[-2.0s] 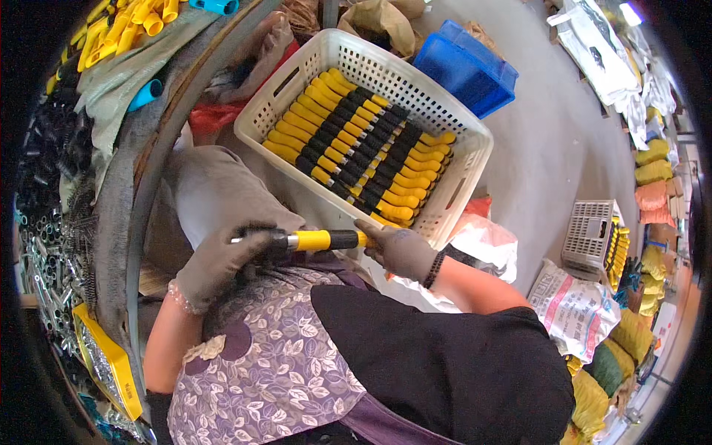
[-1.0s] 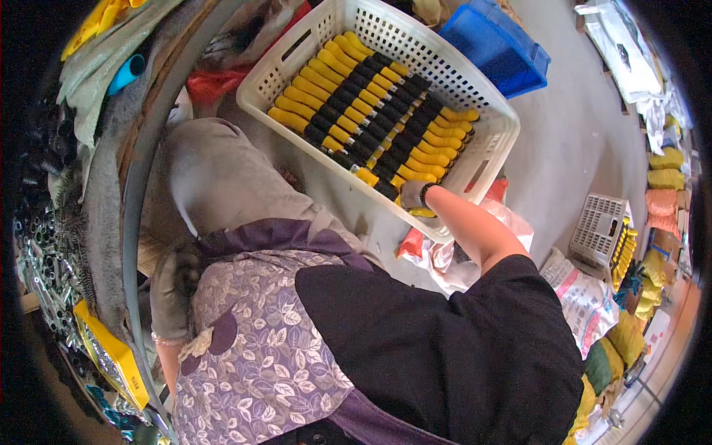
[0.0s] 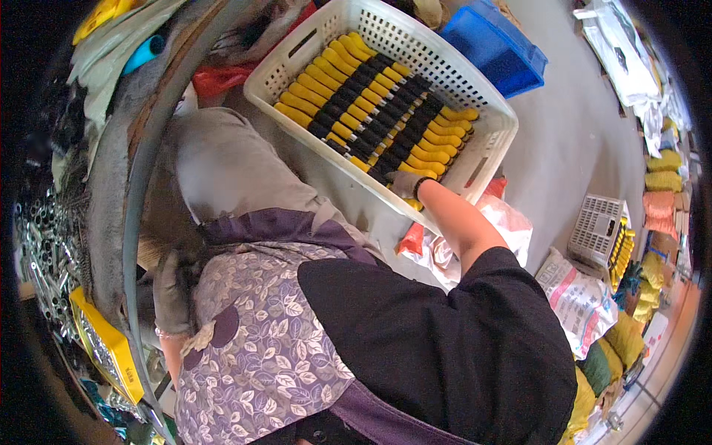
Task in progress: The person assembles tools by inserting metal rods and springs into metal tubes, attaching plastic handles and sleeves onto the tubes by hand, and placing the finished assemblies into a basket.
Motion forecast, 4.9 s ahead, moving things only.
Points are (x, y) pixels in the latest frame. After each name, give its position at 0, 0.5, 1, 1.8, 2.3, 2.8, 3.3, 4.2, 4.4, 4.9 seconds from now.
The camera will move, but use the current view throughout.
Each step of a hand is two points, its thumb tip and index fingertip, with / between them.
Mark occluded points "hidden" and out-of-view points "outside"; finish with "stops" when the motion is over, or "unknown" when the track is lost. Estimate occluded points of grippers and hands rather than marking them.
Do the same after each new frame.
metal tube: hidden hidden hidden (72, 364) (115, 338) (174, 305) (194, 353) (184, 368) (183, 371) (183, 327)
short coil spring: hidden hidden hidden hidden hidden hidden (183, 340) hidden hidden (175, 312)
thin metal rod: hidden hidden hidden hidden hidden hidden hidden hidden (194, 361) (183, 281)
left hand: (171, 253)/(185, 248) (182, 293)/(179, 278) (115, 351)/(107, 338) (85, 362)/(68, 355) (195, 344)/(149, 318) (188, 322)/(180, 313) (196, 361)/(194, 342) (224, 344)/(228, 343) (205, 374)/(203, 371) (192, 340)/(178, 326)
right hand: (390, 192)/(387, 182) (215, 162)/(206, 149) (68, 246)/(66, 236) (48, 275)/(41, 262) (172, 352)/(170, 327) (68, 301)/(63, 303) (187, 348)/(183, 335) (174, 289)/(167, 271) (180, 338)/(162, 330) (181, 276)/(186, 267)

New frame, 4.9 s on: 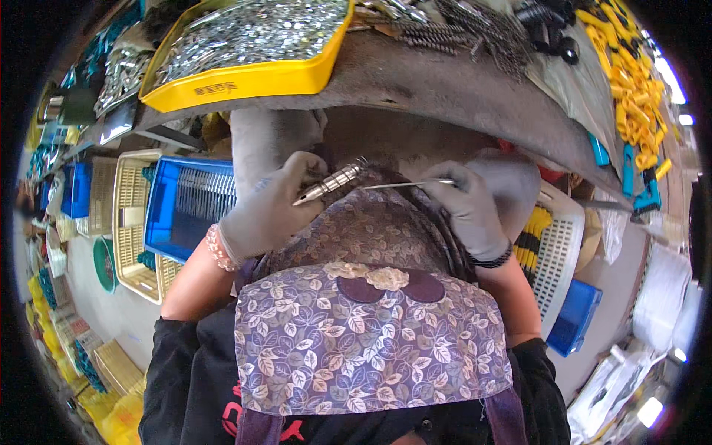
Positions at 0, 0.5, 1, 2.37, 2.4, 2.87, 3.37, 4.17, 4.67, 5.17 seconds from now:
metal tube: (330, 184) (372, 208) (366, 209) (357, 176) (357, 175) (339, 187) hidden hidden hidden hidden
short coil spring: (352, 170) (403, 200) (397, 201) hidden hidden hidden hidden hidden hidden hidden
thin metal rod: (407, 184) (426, 194) (418, 193) hidden hidden (379, 170) hidden hidden hidden hidden
yellow plastic sleeve: hidden hidden hidden hidden hidden (438, 166) (373, 197) (323, 167) (322, 167) (323, 184)
left hand: (319, 201)/(322, 172) (346, 220)/(349, 195) (350, 232)/(348, 203) (326, 200)/(324, 188) (326, 199)/(325, 187) (320, 191)/(317, 189) (334, 192)/(340, 180) (308, 182)/(333, 174) (308, 181)/(331, 175) (320, 197)/(330, 184)
right hand: (425, 188)/(422, 185) (420, 197)/(425, 195) (409, 199)/(414, 196) (638, 120)/(639, 109) (639, 121)/(640, 110) (460, 158)/(458, 149) (386, 189)/(388, 184) outside (332, 78)/(310, 66) (343, 177)/(341, 167)

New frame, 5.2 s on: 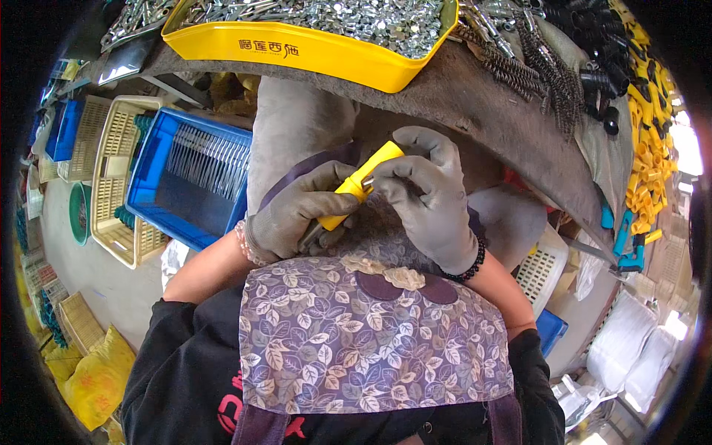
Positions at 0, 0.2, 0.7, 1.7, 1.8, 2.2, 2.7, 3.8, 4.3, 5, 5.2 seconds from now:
metal tube: hidden hidden hidden (290, 207) (275, 196) (301, 189) hidden (293, 224) (317, 234) (294, 215) (304, 218)
yellow plastic sleeve: (360, 184) (363, 186) (377, 193) (320, 114) (303, 94) (328, 77) (326, 119) (320, 105) (355, 123) (295, 130) (310, 148)
left hand: (355, 197)/(364, 183) (356, 201)/(364, 185) (366, 220)/(376, 185) (288, 141)/(308, 89) (279, 128)/(299, 69) (298, 93)/(333, 67) (304, 156)/(332, 113) (274, 75)/(344, 118) (305, 103)/(380, 95) (268, 131)/(312, 120) (289, 150)/(333, 151)
right hand: (384, 182)/(386, 173) (381, 183)/(385, 174) (383, 213)/(389, 181) (406, 33)/(401, 23) (405, 38)/(399, 30) (360, 73)/(361, 62) (324, 149)/(335, 129) (387, 117)/(365, 101) (370, 147)/(375, 130) (323, 62)/(345, 55) unknown

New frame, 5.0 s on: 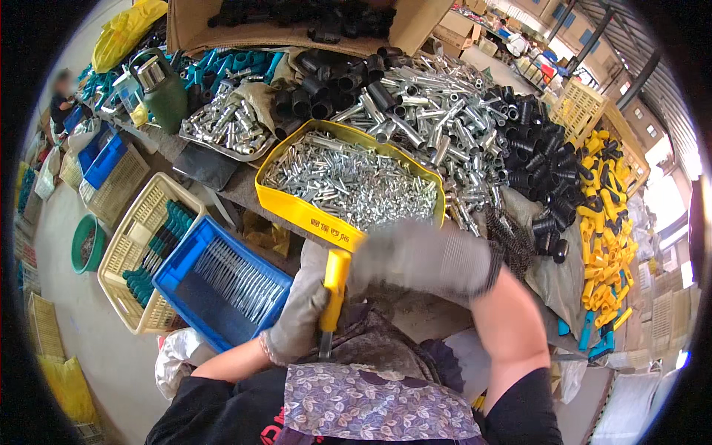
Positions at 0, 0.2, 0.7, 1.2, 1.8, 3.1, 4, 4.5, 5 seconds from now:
metal tube: (326, 343) (325, 347) (349, 362) (377, 378) hidden hidden hidden hidden hidden
yellow plastic sleeve: (334, 289) (336, 300) (346, 304) (403, 366) (415, 349) (409, 335) (402, 323) (384, 352) (373, 346)
smooth black plastic sleeve: hidden hidden (443, 232) (447, 350) (430, 337) (416, 337) (414, 319) (405, 350) (402, 348)
yellow pistol-grip handle: hidden hidden hidden hidden hidden hidden (582, 283) (485, 356) (465, 358)
left hand: (322, 288)/(342, 282) (324, 300)/(348, 303) (335, 303)/(352, 312) (420, 351)/(411, 360) (424, 353)/(426, 340) (409, 353)/(416, 327) (414, 338)/(410, 309) (405, 370)/(407, 343) (385, 365)/(403, 328)
right hand: (360, 251)/(369, 242) (379, 89)/(394, 76) (453, 234)/(445, 199) (455, 365)/(458, 328) (481, 247)/(478, 234) (499, 313)/(500, 291) (564, 285)/(570, 271) (476, 366)/(502, 326) (476, 370)/(484, 342)

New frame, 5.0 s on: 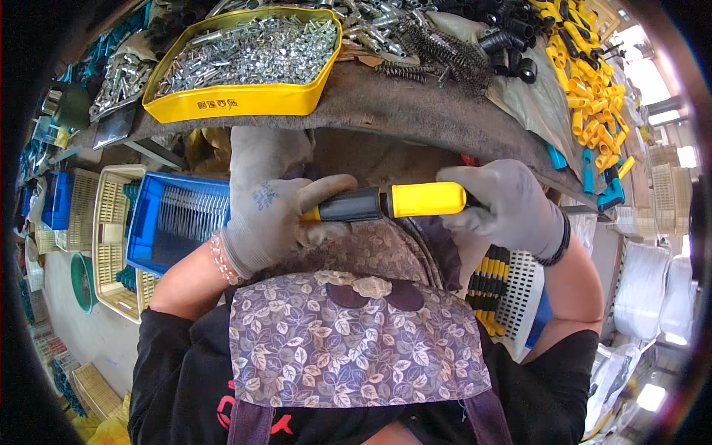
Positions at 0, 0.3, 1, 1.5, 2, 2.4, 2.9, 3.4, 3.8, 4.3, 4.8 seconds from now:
metal tube: hidden hidden hidden hidden hidden hidden (292, 154) (289, 151) (289, 139) (334, 168) (324, 176)
yellow plastic sleeve: (313, 212) (313, 202) (317, 203) (342, 221) (321, 205) (304, 192) (243, 165) (239, 160) (239, 154) (284, 173) (281, 179)
smooth black plastic sleeve: (349, 206) (345, 187) (346, 198) (371, 223) (352, 218) (325, 185) (195, 179) (190, 171) (190, 173) (234, 180) (233, 186)
yellow pistol-grip handle: (432, 199) (445, 148) (420, 175) (441, 199) (416, 185) (398, 149) (135, 179) (136, 164) (137, 176) (187, 168) (189, 175)
ribbed black plastic sleeve: hidden hidden hidden hidden hidden hidden (443, 20) (445, 46) (446, 82) (400, 212) (462, 207)
stepped metal nozzle: hidden hidden hidden hidden hidden hidden hidden hidden (393, 43) (389, 162) (370, 174)
left hand: (336, 233)/(343, 181) (349, 217)/(351, 176) (340, 221)/(354, 193) (359, 236)/(365, 208) (345, 237)/(366, 223) (334, 200)/(341, 160) (225, 165)/(266, 148) (216, 152)/(259, 139) (214, 150)/(262, 130) (266, 160)/(308, 154) (263, 165)/(298, 159)
right hand: (453, 214)/(449, 172) (461, 181)/(454, 127) (458, 160)/(433, 136) (481, 136)/(448, 104) (438, 196)/(421, 130) (456, 63)/(450, 45) (444, 1)/outside (384, 46)/(372, 32) (415, 40)/(394, 40) (408, 164)/(384, 148) (485, 182)/(459, 183)

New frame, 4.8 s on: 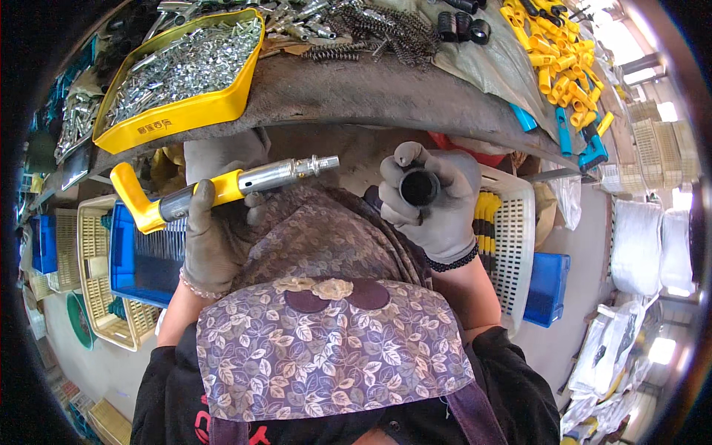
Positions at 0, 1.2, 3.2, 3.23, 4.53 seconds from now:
metal tube: (267, 177) (257, 187) (227, 174) (232, 173) (289, 204)
yellow plastic sleeve: (224, 188) (220, 183) (182, 189) (187, 189) (255, 204)
smooth black plastic sleeve: (178, 204) (183, 185) (143, 206) (145, 205) (202, 207)
yellow pistol-grip handle: (136, 200) (142, 152) (100, 206) (103, 204) (138, 193)
ribbed black plastic sleeve: (418, 187) (494, 219) hidden hidden hidden
stepped metal nozzle: (316, 166) (296, 189) (276, 158) (283, 158) (362, 200)
ribbed black plastic sleeve: (447, 26) (447, 26) (450, 42) (439, 53) (328, 201)
left hand: (201, 177)/(240, 163) (197, 174)/(234, 162) (158, 187)/(199, 167) (160, 185)/(199, 166) (249, 201)/(274, 182)
right hand: (442, 156)/(411, 160) (509, 222)/(492, 215) (451, 52)/(460, 23) (445, 68)/(460, 30) (351, 211)/(347, 162)

